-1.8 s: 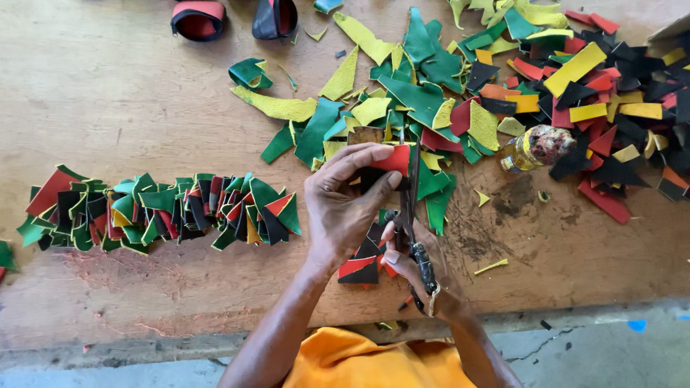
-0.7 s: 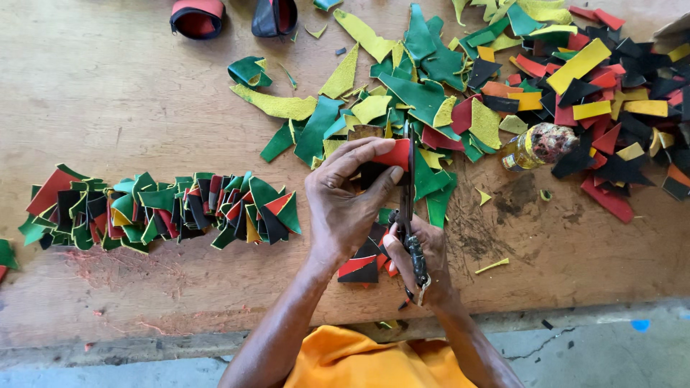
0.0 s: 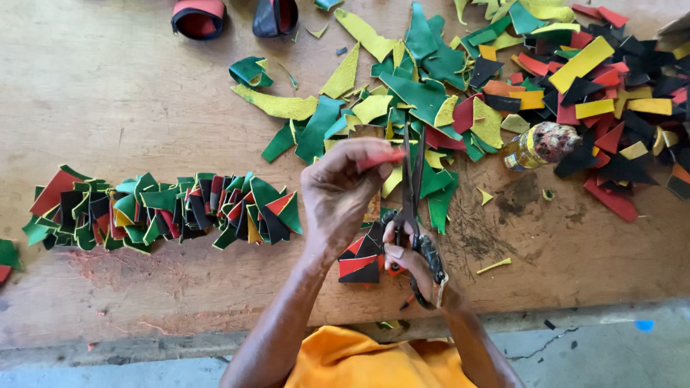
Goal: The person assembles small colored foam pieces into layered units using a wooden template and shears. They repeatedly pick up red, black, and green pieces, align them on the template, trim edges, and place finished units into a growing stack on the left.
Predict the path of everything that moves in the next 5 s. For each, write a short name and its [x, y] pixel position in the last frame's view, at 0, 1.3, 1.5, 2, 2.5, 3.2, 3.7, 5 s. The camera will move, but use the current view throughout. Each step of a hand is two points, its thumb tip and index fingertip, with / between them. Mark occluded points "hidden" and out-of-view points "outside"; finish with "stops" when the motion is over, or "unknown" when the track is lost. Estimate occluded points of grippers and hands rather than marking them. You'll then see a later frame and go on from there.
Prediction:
black metal shears: [411, 216] [410, 221] [410, 218] [454, 202] [477, 178] stops
brown wooden template: [368, 131] [368, 131] [368, 131] [368, 131] [367, 174] [378, 155] [376, 149] [334, 117]
red and black diagonal piece: [381, 158] [386, 167] [383, 165] [362, 188] [363, 195] [375, 163] [371, 162] [329, 130]
left hand: [392, 166]/[390, 144] [399, 177]/[394, 147] [396, 175]/[391, 147] [349, 191]/[368, 185] [358, 199]/[345, 178] [365, 163]/[363, 154] [365, 164]/[362, 152] [321, 136]/[316, 128]
right hand: [387, 246]/[388, 237] [390, 237]/[391, 241] [392, 237]/[397, 243] [450, 227]/[473, 222] [425, 218]/[427, 203] [395, 157]/[387, 146] [385, 170]/[382, 150] [453, 135]/[464, 135]

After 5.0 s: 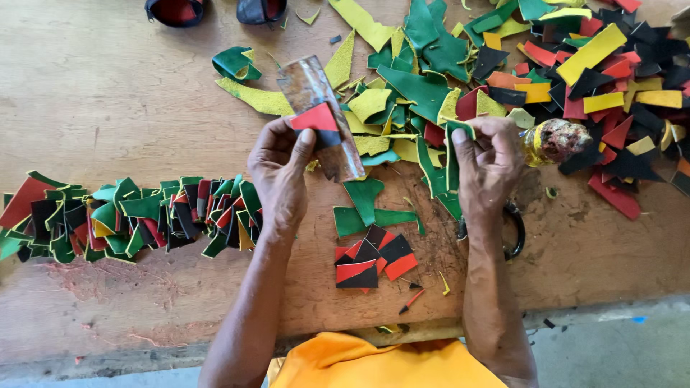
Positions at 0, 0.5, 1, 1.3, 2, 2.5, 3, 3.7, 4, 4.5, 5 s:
brown wooden template: [322, 119] [340, 131] [345, 133] [342, 132] [310, 114] [308, 116] [331, 133] [368, 165] [352, 145] [359, 144] [362, 150]
red and black diagonal piece: [318, 125] [335, 135] [338, 139] [336, 137] [307, 122] [307, 122] [326, 134] [358, 166] [349, 160] [355, 154] [357, 160]
green scrap with yellow back: [457, 151] [459, 131] [439, 130] [435, 132] [455, 107] [479, 113] stops
notched green scrap: [364, 197] [364, 197] [364, 197] [364, 197] [364, 197] [367, 184] [411, 153] [383, 173] [383, 162] [400, 136] [402, 133]
left hand: [309, 132]/[303, 123] [326, 141]/[318, 127] [332, 144]/[325, 129] [330, 141]/[322, 128] [299, 129]/[295, 123] [295, 128]/[290, 120] [326, 142]/[332, 132] [354, 154]/[362, 169] [339, 144]/[353, 157] [358, 163]/[345, 133] [361, 168]/[343, 145]
right hand: [457, 132]/[469, 131] [465, 127]/[476, 110] [429, 143]/[451, 113] [429, 147]/[445, 132] [400, 161]/[421, 135] [356, 193]/[376, 164] [405, 167]/[419, 129] [391, 181]/[411, 154] [395, 176]/[413, 153] [401, 160]/[405, 131] [397, 164]/[406, 128]

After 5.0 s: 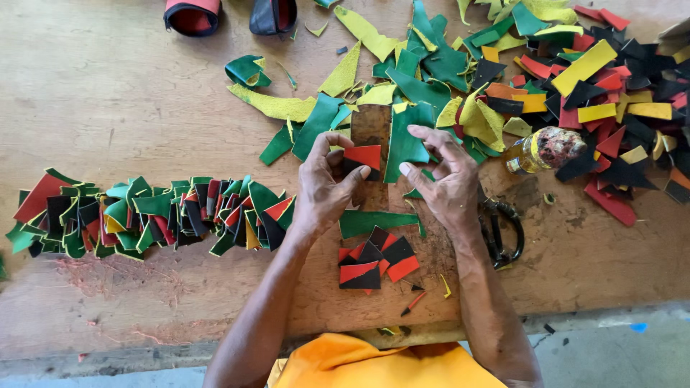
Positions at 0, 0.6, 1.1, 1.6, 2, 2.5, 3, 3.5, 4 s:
brown wooden template: [370, 151] [369, 156] [368, 159] [370, 161] [374, 160] [377, 161] [372, 164] [369, 165] [365, 165]
red and black diagonal piece: [363, 162] [365, 166] [365, 168] [366, 170] [374, 172] [377, 171] [371, 173] [367, 173] [364, 174]
notched green scrap: [408, 136] [400, 138] [399, 141] [397, 142] [406, 140] [408, 138] [402, 140] [399, 143] [396, 144]
left hand: [368, 169]/[351, 147] [374, 170]/[365, 141] [371, 171]/[363, 152] [373, 172]/[379, 158] [369, 173]/[380, 155] [375, 170]/[381, 158] [380, 178]/[377, 153] [379, 178]/[376, 154] [383, 179]/[378, 160]

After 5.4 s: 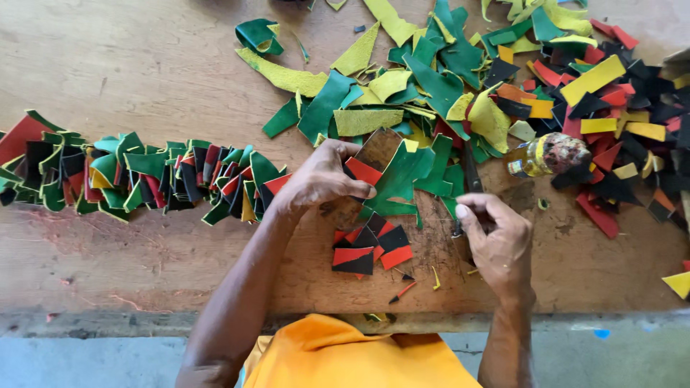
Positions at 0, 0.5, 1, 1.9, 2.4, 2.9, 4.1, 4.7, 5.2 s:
black metal shears: [473, 191] [474, 202] [515, 236] [458, 248] [454, 245] [453, 245] [451, 247] [445, 243] [444, 242]
brown wooden template: [362, 176] [361, 178] [355, 171] [365, 172] [364, 172] [367, 178] [372, 183] [373, 188] [376, 184]
red and black diagonal piece: [362, 175] [363, 176] [357, 165] [368, 164] [366, 163] [370, 171] [377, 176] stops
notched green scrap: [401, 176] [400, 177] [400, 164] [415, 174] [415, 174] [417, 181] [420, 188] [425, 193] [427, 188]
left hand: [373, 194]/[381, 168] [370, 194]/[365, 150] [368, 185]/[373, 123] [376, 190]/[391, 127] [370, 188]/[385, 126] [369, 196]/[394, 147] [372, 200]/[399, 154] [373, 205]/[395, 157] [376, 201]/[401, 155]
right hand: [460, 208]/[463, 202] [471, 235]/[492, 209] [493, 259]/[506, 247] [444, 268]/[463, 250] [440, 265]/[459, 244] [441, 263]/[461, 247] [441, 260]/[465, 254] [438, 265]/[461, 254] [437, 253]/[446, 248]

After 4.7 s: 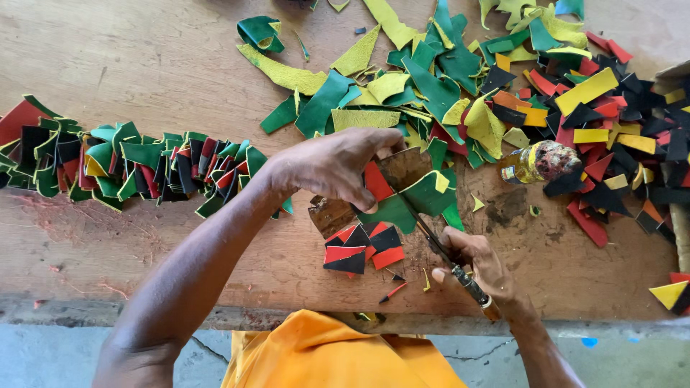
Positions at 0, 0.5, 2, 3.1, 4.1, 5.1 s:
black metal shears: [439, 248] [437, 246] [476, 200] stops
brown wooden template: [370, 190] [373, 185] [360, 165] [360, 165] [360, 165] [364, 170]
red and black diagonal piece: [375, 183] [378, 179] [335, 156] hidden hidden [282, 181]
notched green scrap: [422, 196] [424, 191] hidden hidden [429, 175] [429, 175]
small green cut piece: hidden hidden [400, 171] [307, 194] hidden [293, 200]
black piece with red band: [387, 247] [387, 247] [387, 247] [387, 247] [399, 237] [396, 196]
left hand: [370, 207]/[393, 160] [373, 202]/[399, 158] [329, 150]/[330, 138] [300, 186]/[300, 168] [285, 208]/[288, 208] [346, 170]/[342, 151]
right hand: [431, 269]/[454, 259] [430, 257]/[439, 253] [397, 169]/[401, 151] [372, 171]/[366, 157] [416, 226]/[415, 213] [421, 193]/[418, 185]

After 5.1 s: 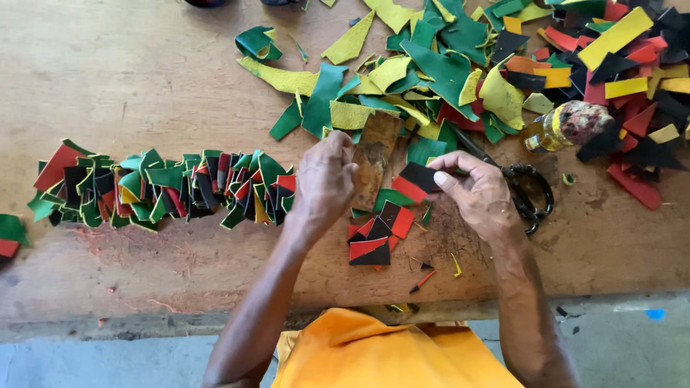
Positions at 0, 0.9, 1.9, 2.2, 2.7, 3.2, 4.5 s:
black metal shears: [502, 176] [502, 176] [502, 176] [496, 174] [513, 179] [427, 195] [501, 174]
brown wooden template: [372, 160] [377, 128] [384, 130] [379, 127] [378, 158] stops
black piece with red band: [416, 182] [379, 136] [381, 132] [379, 144] [385, 126] [402, 104] [412, 156]
left hand: [354, 162]/[348, 144] [376, 137]/[378, 119] [372, 132]/[364, 123] [369, 139]/[360, 133] [371, 128]/[371, 119] [407, 115]/[404, 89] [412, 147]/[410, 128]
right hand: [436, 175]/[431, 167] [413, 119]/[412, 105] [412, 131]/[416, 111] [493, 189]/[507, 165] [519, 213]/[522, 195] [410, 227]/[412, 214] [431, 156]/[432, 150]

